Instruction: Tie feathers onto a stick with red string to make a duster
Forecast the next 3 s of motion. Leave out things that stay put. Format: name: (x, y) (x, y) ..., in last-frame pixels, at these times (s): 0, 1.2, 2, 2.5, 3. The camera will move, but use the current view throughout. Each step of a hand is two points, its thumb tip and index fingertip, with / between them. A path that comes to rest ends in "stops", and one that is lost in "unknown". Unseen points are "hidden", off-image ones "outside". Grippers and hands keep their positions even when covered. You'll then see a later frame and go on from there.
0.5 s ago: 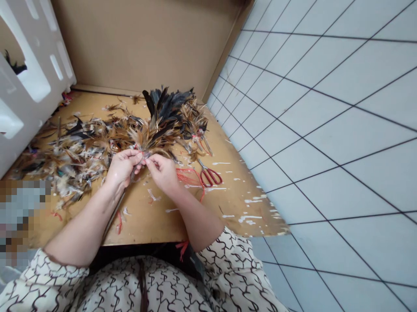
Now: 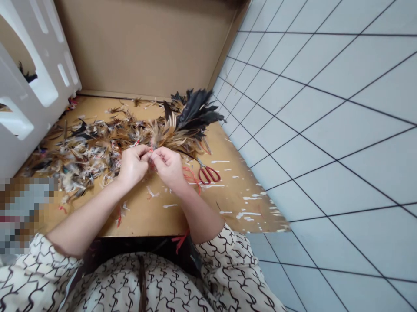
feather duster on a stick: (167, 140) (161, 147) (164, 147) (156, 156) (142, 137)
red string: (188, 176) (157, 167) (158, 163) (194, 131) hidden
left hand: (151, 154)/(154, 156) (141, 160)/(146, 163) (142, 162)/(152, 157) (138, 161)/(140, 165) (128, 150)/(125, 151)
right hand: (151, 154)/(150, 160) (147, 152)/(147, 155) (155, 152)/(147, 151) (203, 137)/(199, 127) unknown

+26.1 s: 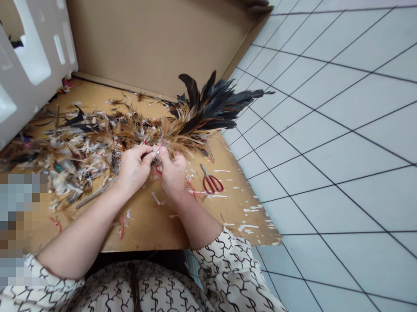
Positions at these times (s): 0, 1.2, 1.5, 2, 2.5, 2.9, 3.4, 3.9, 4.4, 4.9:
feather duster on a stick: (171, 139) (168, 138) (163, 133) (156, 132) (160, 135) (161, 137) (172, 139) (177, 134) (175, 134) (178, 132)
red string: (190, 185) (189, 188) (187, 188) (184, 187) (154, 179) (153, 184) (153, 182) (161, 182) (165, 185) (170, 188)
left hand: (155, 153)/(159, 154) (148, 150)/(152, 150) (143, 147)/(148, 145) (136, 145)/(141, 143) (138, 147)/(143, 145) (139, 149)/(144, 148) (152, 152)/(155, 148) (157, 147)/(155, 150) (159, 150)/(158, 155) (163, 148)/(162, 149)
right hand: (160, 144)/(158, 149) (155, 153)/(151, 156) (153, 154)/(150, 159) (146, 153)/(144, 156) (148, 154)/(144, 155) (146, 156)/(145, 155) (153, 142)/(151, 151) (158, 146)/(154, 150) (160, 145)/(158, 156) (162, 147)/(157, 152)

